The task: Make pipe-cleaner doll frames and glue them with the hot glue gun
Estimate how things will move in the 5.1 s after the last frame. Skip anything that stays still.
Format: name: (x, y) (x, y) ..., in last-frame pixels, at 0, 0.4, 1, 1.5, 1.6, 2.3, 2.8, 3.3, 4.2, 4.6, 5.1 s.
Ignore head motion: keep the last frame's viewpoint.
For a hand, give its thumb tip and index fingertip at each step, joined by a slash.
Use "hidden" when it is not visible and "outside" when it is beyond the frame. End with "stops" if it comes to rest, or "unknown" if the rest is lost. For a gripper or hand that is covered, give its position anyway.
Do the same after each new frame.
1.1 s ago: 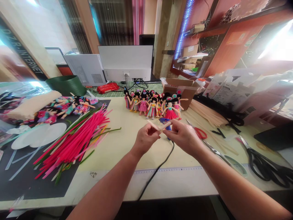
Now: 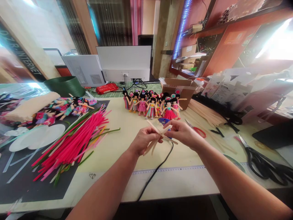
beige pipe-cleaner doll frame: (161, 134) (163, 138) (163, 139) (163, 140) (163, 140) (163, 131) (159, 130) (157, 128) (155, 127) (154, 127) (153, 127)
left hand: (162, 135)/(162, 134) (165, 139)/(164, 139) (163, 140)/(163, 137) (163, 140)/(161, 137) (163, 141)/(162, 137) (162, 133)/(162, 132) (159, 133)/(158, 132) (156, 130)/(156, 130) (158, 128)/(157, 129) (155, 125)/(152, 125) (155, 126)/(152, 126)
right hand: (164, 133)/(165, 130) (165, 138)/(167, 135) (164, 138)/(164, 140) (163, 139)/(165, 139) (163, 140)/(166, 139) (164, 131)/(167, 135) (160, 129)/(165, 133) (158, 129)/(163, 132) (157, 128)/(157, 129) (155, 128)/(156, 129) (154, 129)/(155, 129)

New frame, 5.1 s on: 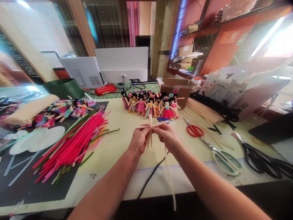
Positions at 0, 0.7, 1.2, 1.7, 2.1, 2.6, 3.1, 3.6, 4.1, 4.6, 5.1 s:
left hand: (153, 125)/(151, 125) (155, 126)/(154, 131) (158, 130)/(155, 129) (156, 129)/(156, 130) (156, 127)/(154, 130) (154, 124)/(150, 128) (152, 124)/(152, 126) (152, 125)/(151, 129) (154, 125)/(152, 128) (156, 128)/(154, 132) (156, 129)/(156, 133)

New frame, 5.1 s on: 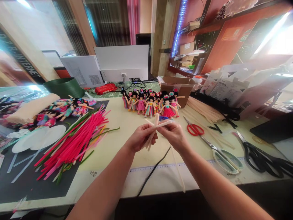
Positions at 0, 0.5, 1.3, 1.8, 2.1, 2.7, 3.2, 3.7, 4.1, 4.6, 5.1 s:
beige pipe-cleaner doll frame: (156, 126) (153, 125) (155, 127) (155, 128) (157, 129) (156, 129) (153, 125) (154, 125) (151, 125) stops
left hand: (156, 127)/(156, 132) (154, 126)/(153, 128) (157, 129)/(156, 132) (157, 129)/(155, 130) (157, 131)/(156, 133) (157, 131)/(155, 133) (155, 127)/(155, 127) (155, 126)/(157, 128) (151, 124)/(149, 126) stops
right hand: (157, 127)/(158, 129) (154, 126)/(152, 127) (156, 127)/(156, 127) (157, 128)/(158, 131) (158, 129)/(162, 131) (157, 129)/(159, 130) (154, 125)/(158, 127) (153, 124)/(157, 127) (151, 123)/(155, 126) (151, 124)/(152, 126) (150, 125)/(151, 127)

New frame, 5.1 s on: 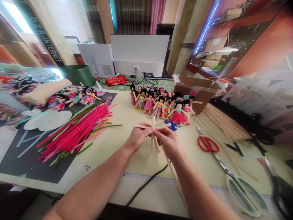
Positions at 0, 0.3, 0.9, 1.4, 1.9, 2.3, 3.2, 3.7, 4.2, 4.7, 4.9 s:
beige pipe-cleaner doll frame: (153, 129) (153, 129) (147, 136) (148, 135) (147, 131) (149, 135) stops
left hand: (155, 129)/(152, 130) (154, 129)/(154, 129) (149, 136)/(147, 136) (150, 136)/(147, 138) (148, 132)/(147, 135) (150, 134)/(149, 138) (149, 129)/(149, 138) (150, 132)/(148, 136) stops
right hand: (153, 130)/(155, 133) (154, 130)/(156, 132) (147, 137)/(150, 140) (149, 136)/(151, 138) (147, 132)/(150, 132) (149, 135)/(151, 134) stops

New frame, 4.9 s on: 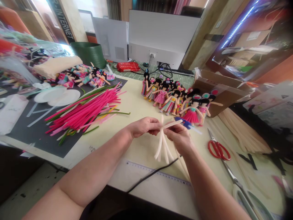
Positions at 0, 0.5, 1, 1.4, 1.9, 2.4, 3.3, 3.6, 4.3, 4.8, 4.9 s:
beige pipe-cleaner doll frame: (162, 128) (164, 127) (167, 124) (165, 125) (164, 125) (162, 127) (163, 126) (166, 124) stops
left hand: (165, 125)/(160, 131) (167, 124)/(164, 132) (165, 127)/(166, 119) (165, 127)/(166, 125) (166, 127)/(165, 127) (165, 128)/(164, 130) (165, 126)/(160, 127) (163, 127)/(165, 122) (165, 125)/(165, 124) stops
right hand: (163, 129)/(165, 128) (164, 129)/(166, 125) (168, 124)/(169, 126) (166, 125)/(167, 125) (166, 126)/(166, 125) (163, 127)/(164, 126) (164, 126)/(166, 129) stops

